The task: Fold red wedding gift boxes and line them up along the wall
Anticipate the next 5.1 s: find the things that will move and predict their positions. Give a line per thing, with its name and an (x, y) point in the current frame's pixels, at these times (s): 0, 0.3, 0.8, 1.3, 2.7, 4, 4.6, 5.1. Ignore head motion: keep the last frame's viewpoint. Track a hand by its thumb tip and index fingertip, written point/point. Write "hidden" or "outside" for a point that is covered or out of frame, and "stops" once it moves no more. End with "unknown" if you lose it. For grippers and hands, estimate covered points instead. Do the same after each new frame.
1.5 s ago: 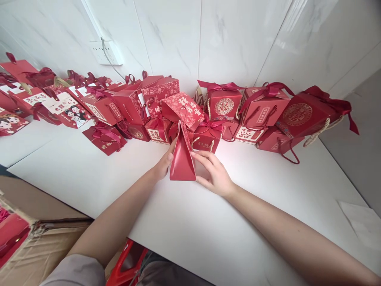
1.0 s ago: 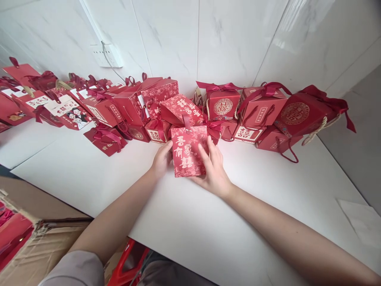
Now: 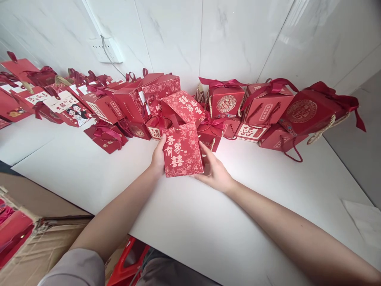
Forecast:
red floral gift box with gold characters: (183, 150) (185, 148) (181, 146) (188, 145) (192, 166) (199, 169) (194, 165) (189, 160)
left hand: (167, 134)/(178, 138) (168, 135)/(178, 136) (172, 141)/(177, 144) unknown
right hand: (191, 176)/(201, 141) (199, 169)/(210, 143) (211, 159)/(220, 136) (212, 154)/(206, 150) (210, 151)/(198, 134) (225, 164)/(227, 166) (217, 153)/(216, 152) (207, 146)/(208, 151)

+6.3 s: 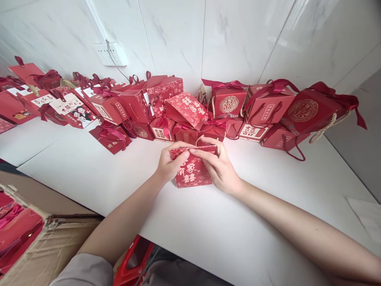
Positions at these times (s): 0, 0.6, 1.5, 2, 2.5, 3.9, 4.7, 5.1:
red floral gift box with gold characters: (194, 168) (194, 168) (197, 170) (197, 171) (197, 170) (198, 173) (186, 151) (191, 145)
left hand: (189, 152)/(194, 149) (190, 153)/(195, 151) (197, 160)/(197, 154) (196, 158)/(196, 157) (194, 155)/(196, 153) (196, 160)/(197, 162) (170, 133)/(172, 136) (174, 137)/(183, 137)
right hand: (206, 159)/(191, 151) (207, 161)/(194, 153) (203, 162)/(202, 149) (202, 161)/(199, 146) (205, 158)/(197, 140) (199, 162)/(206, 165) (200, 178)/(199, 141) (202, 168)/(205, 140)

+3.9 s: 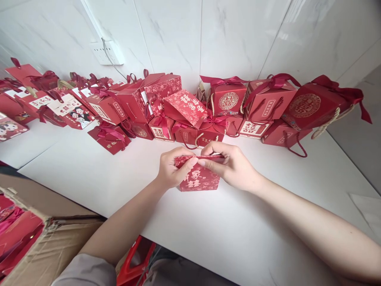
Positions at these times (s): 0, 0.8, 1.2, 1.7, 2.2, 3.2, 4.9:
red floral gift box with gold characters: (198, 172) (186, 150) (191, 144) (194, 140) (194, 136) (196, 134) (192, 146)
left hand: (196, 159)/(197, 162) (169, 133)/(171, 135) (173, 136)/(182, 136) (173, 135)/(185, 135) (174, 134)/(192, 142) (178, 135)/(190, 139) unknown
right hand: (198, 161)/(205, 164) (200, 177)/(199, 140) (202, 167)/(205, 138) (203, 162)/(202, 155) (204, 159)/(207, 141) (205, 158)/(206, 151) (202, 172)/(196, 149)

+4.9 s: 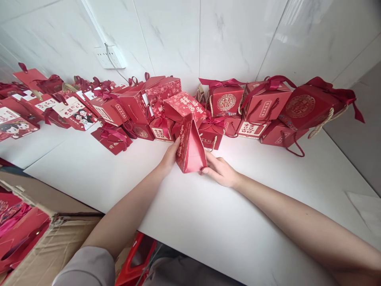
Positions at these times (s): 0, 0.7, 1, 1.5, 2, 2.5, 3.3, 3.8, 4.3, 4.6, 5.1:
red floral gift box with gold characters: (191, 145) (195, 150) (195, 150) (197, 152) (194, 143) (200, 140) (192, 147) (197, 144) (198, 140) (200, 139) (188, 147)
right hand: (201, 171)/(195, 149) (206, 159)/(213, 166) (205, 161)/(213, 168) (206, 161)/(211, 166) (197, 163)/(203, 145) (210, 146)/(203, 143) (201, 164)/(199, 138) (204, 160)/(197, 142) (210, 148)/(200, 151) (216, 141)/(204, 145) (206, 156)/(202, 142)

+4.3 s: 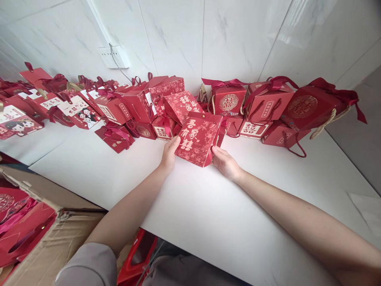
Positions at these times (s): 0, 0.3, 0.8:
red floral gift box with gold characters: (199, 139) (202, 138) (190, 145)
left hand: (180, 137)/(186, 133) (185, 144)/(184, 133) (187, 141)/(186, 138)
right hand: (211, 147)/(201, 150) (218, 140)/(206, 144) (208, 155)/(203, 141)

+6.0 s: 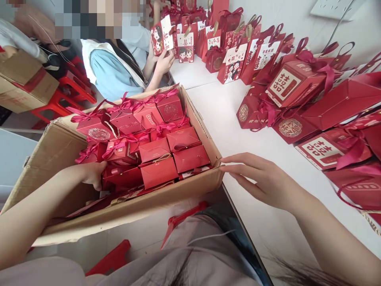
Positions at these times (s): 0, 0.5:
right hand: (234, 174)/(220, 170) (247, 170)/(234, 165)

